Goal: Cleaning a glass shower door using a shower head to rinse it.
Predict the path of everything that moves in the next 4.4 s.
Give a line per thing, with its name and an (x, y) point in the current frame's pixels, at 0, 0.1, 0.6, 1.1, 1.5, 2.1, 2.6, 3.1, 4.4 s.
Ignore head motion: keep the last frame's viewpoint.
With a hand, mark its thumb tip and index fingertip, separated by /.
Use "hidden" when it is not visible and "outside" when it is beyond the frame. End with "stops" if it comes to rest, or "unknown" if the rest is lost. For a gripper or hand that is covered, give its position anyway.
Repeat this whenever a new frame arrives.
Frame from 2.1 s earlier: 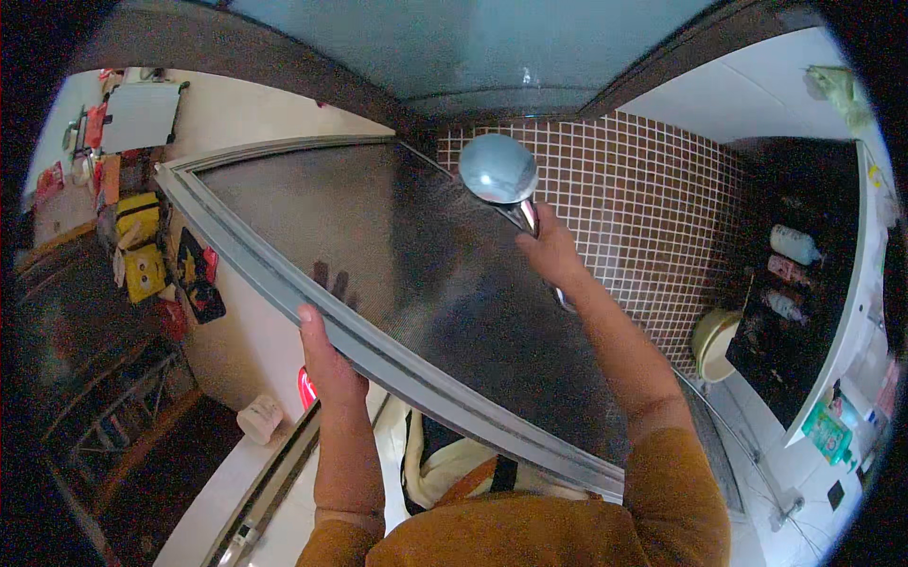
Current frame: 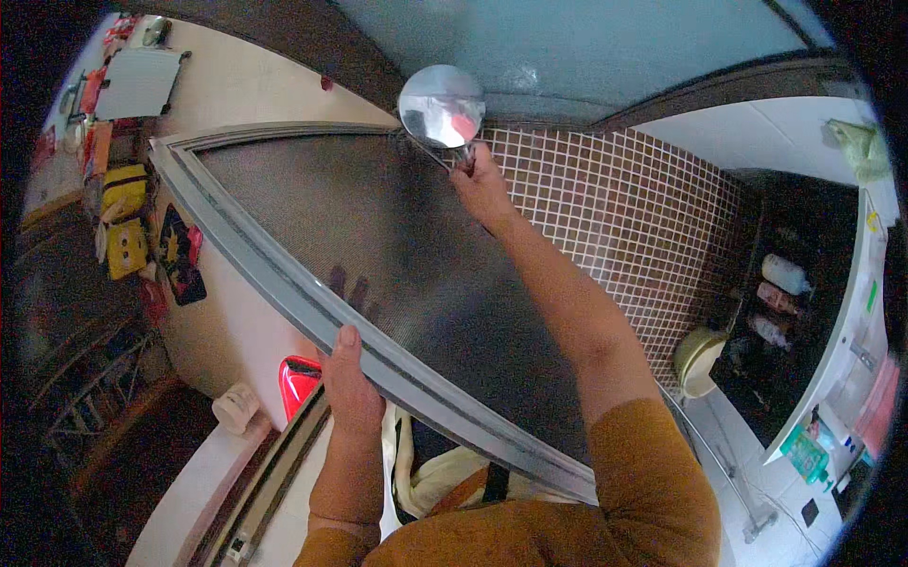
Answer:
chrome handheld shower head with hose: (443, 109) (431, 106) (379, 114) (257, 93) (294, 78) (244, 82) (388, 92) (407, 128) (676, 407)
aluminum-framed dark screen door panel: (447, 312) (441, 311) (426, 311) (413, 308) (407, 299) (399, 298) (409, 297) (411, 285) (558, 419)
left hand: (346, 321)/(330, 284) (347, 322)/(329, 289) (354, 323)/(338, 289) (361, 329)/(352, 306) (363, 329)/(355, 309) (368, 331)/(351, 298) (361, 329)/(357, 306) (389, 303)/(358, 276) (552, 402)/(507, 364)
right hand: (455, 172)/(462, 158) (444, 169)/(451, 153) (405, 183)/(410, 166) (308, 188)/(310, 155) (333, 167)/(345, 133) (285, 168)/(291, 133) (409, 159)/(425, 138) (428, 232)/(425, 192) (661, 465)/(666, 440)

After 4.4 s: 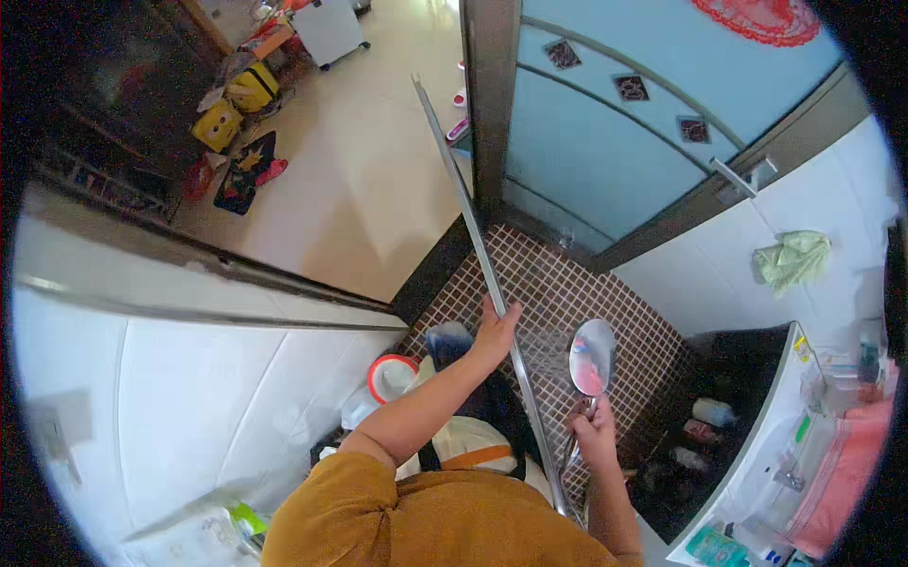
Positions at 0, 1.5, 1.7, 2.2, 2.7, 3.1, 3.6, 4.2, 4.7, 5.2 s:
chrome handheld shower head with hose: (592, 359) (577, 443) (570, 475) (574, 426) (580, 525) (602, 538) (600, 521) (604, 486) (599, 496) (598, 504)
aluminum-framed dark screen door panel: (511, 340) (533, 378) (537, 414) (527, 392) (536, 436) (549, 472) (564, 492) (573, 498) (571, 490) (571, 491)
left hand: (517, 307)/(497, 291) (509, 347)/(537, 343) (513, 362)/(538, 357) (515, 361)/(539, 367) (513, 362)/(519, 354) (521, 385)/(527, 376) (535, 447)/(538, 444) (545, 456)/(541, 460) (535, 459)/(520, 433) (537, 462)/(520, 431)
right hand: (573, 418)/(580, 396) (579, 494)/(589, 487) (576, 518)/(587, 509) (565, 484)/(578, 475) (570, 565)/(581, 554) outside/(600, 556) (587, 559)/(596, 543) (593, 521)/(597, 510) (590, 535)/(592, 527) (586, 538)/(590, 534)

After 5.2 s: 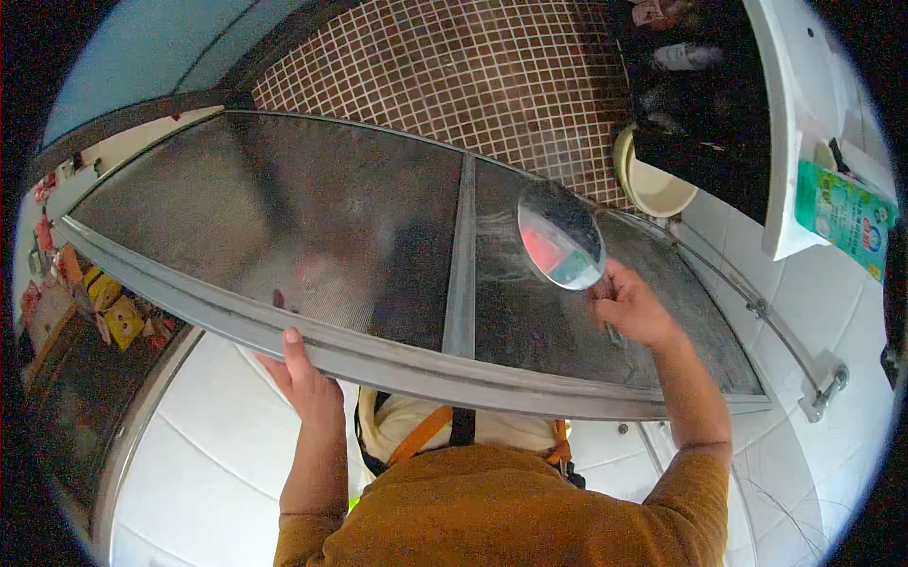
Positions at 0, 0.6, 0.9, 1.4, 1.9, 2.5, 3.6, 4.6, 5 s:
chrome handheld shower head with hose: (560, 237) (496, 316) (537, 200) (517, 149) (517, 129) (491, 124) (406, 95) (394, 155) (388, 153)
aluminum-framed dark screen door panel: (463, 269) (453, 246) (459, 268) (461, 258) (461, 255) (459, 257) (412, 252) (424, 259) (428, 263)
left hand: (287, 328)/(255, 306) (281, 335)/(249, 312) (282, 336)/(244, 313) (285, 338)/(246, 311) (286, 340)/(248, 310) (288, 339)/(244, 313) (302, 347)/(252, 322) stops
right hand: (588, 312)/(592, 297) (559, 357)/(559, 336) (569, 273)/(560, 249) (548, 204)/(545, 192) (533, 183)/(541, 171) (510, 173)/(513, 159) (425, 136)/(434, 119) (437, 204)/(432, 191) (432, 199)/(433, 188)

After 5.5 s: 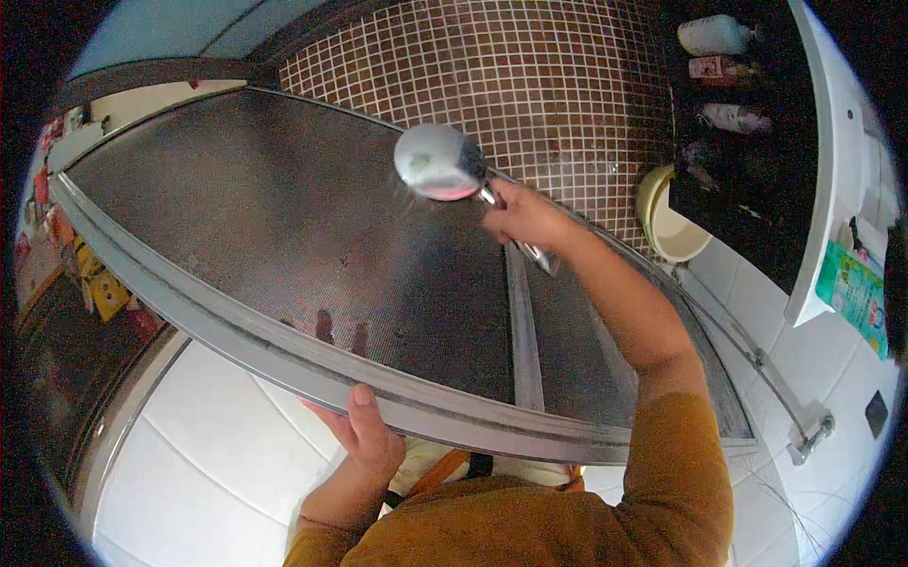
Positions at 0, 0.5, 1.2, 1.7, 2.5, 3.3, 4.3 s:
chrome handheld shower head with hose: (440, 163) (382, 183) (434, 314) (552, 351) (607, 422) (548, 500) (589, 487)
aluminum-framed dark screen door panel: (511, 305) (508, 327) (519, 273) (535, 267) (555, 367) (560, 377) (566, 378)
left hand: (360, 390)/(288, 339) (365, 389)/(297, 351) (359, 376)/(348, 340) (352, 371)/(328, 305) (395, 387)/(324, 335) (510, 432)/(538, 386) (519, 413)/(546, 398)
right hand: (486, 220)/(486, 205) (451, 275)/(462, 255) (525, 365)/(523, 339) (608, 396)/(615, 378) (645, 478)/(645, 446) (595, 512)/(608, 514) (628, 502)/(635, 502)

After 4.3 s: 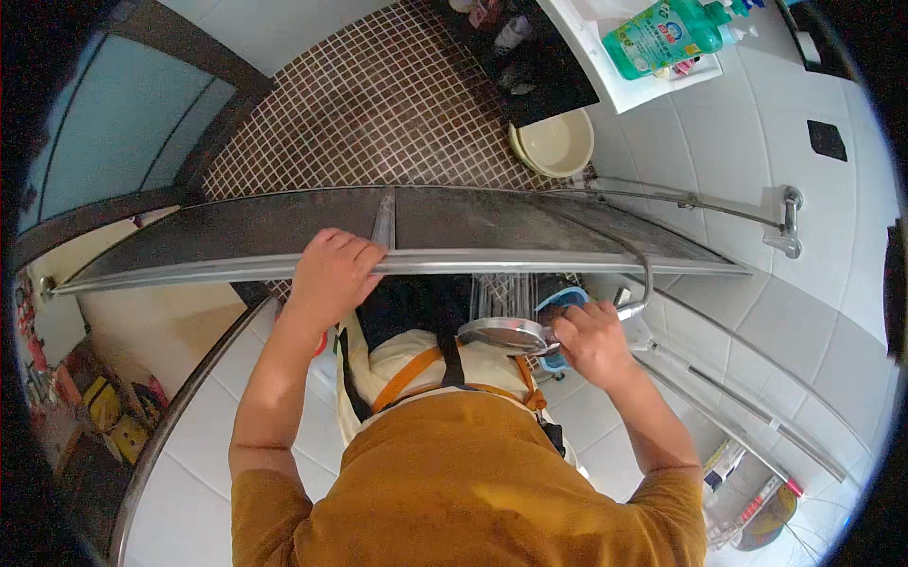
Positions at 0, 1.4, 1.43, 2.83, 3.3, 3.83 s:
chrome handheld shower head with hose: (504, 336) (529, 350) (530, 348) (608, 292) (606, 293) (588, 289)
aluminum-framed dark screen door panel: (387, 231) (414, 203) (417, 201) (428, 211) (427, 218) (426, 205)
left hand: (375, 274)/(380, 250) (380, 172)/(353, 172) (378, 170)/(351, 171) (379, 179)/(351, 176) (372, 178)/(347, 172) (379, 167)/(349, 172)
right hand: (562, 339)/(563, 332) (558, 376)/(567, 372) (549, 381)/(562, 377) (559, 308)/(564, 303) (564, 320)/(565, 317) (555, 323)/(556, 304)

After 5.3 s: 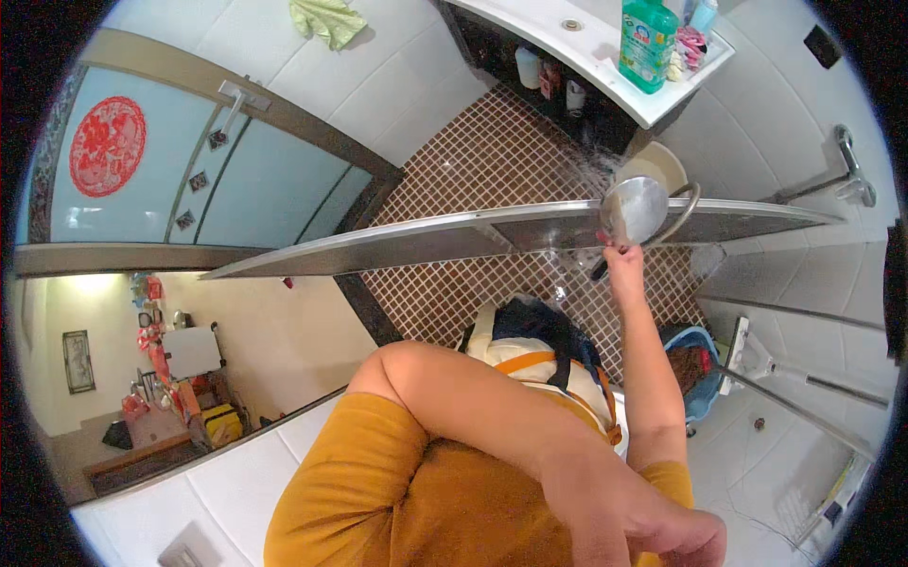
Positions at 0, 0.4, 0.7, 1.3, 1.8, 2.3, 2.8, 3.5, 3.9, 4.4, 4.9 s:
chrome handheld shower head with hose: (634, 211) (575, 239) (556, 248) (548, 246) (567, 279) (608, 340) (718, 337) (737, 306) (713, 296) (736, 281) (756, 279)
aluminum-framed dark screen door panel: (491, 234) (498, 231) (500, 232) (504, 233) (521, 244) (523, 235) (525, 234) (525, 232) (518, 228) (525, 228) (526, 228)
left hand: outside outside outside outside (508, 244)/(516, 213) (507, 215)/(502, 199) stops
right hand: (606, 246)/(607, 240) (595, 263)/(596, 247) (591, 267)/(592, 256) (586, 262)/(586, 254) (605, 300)/(601, 292) (620, 365)/(632, 357) (672, 341)/(680, 341) (702, 297)/(700, 302) (672, 290)/(677, 293) (697, 271)/(698, 276) (721, 261)/(718, 261)

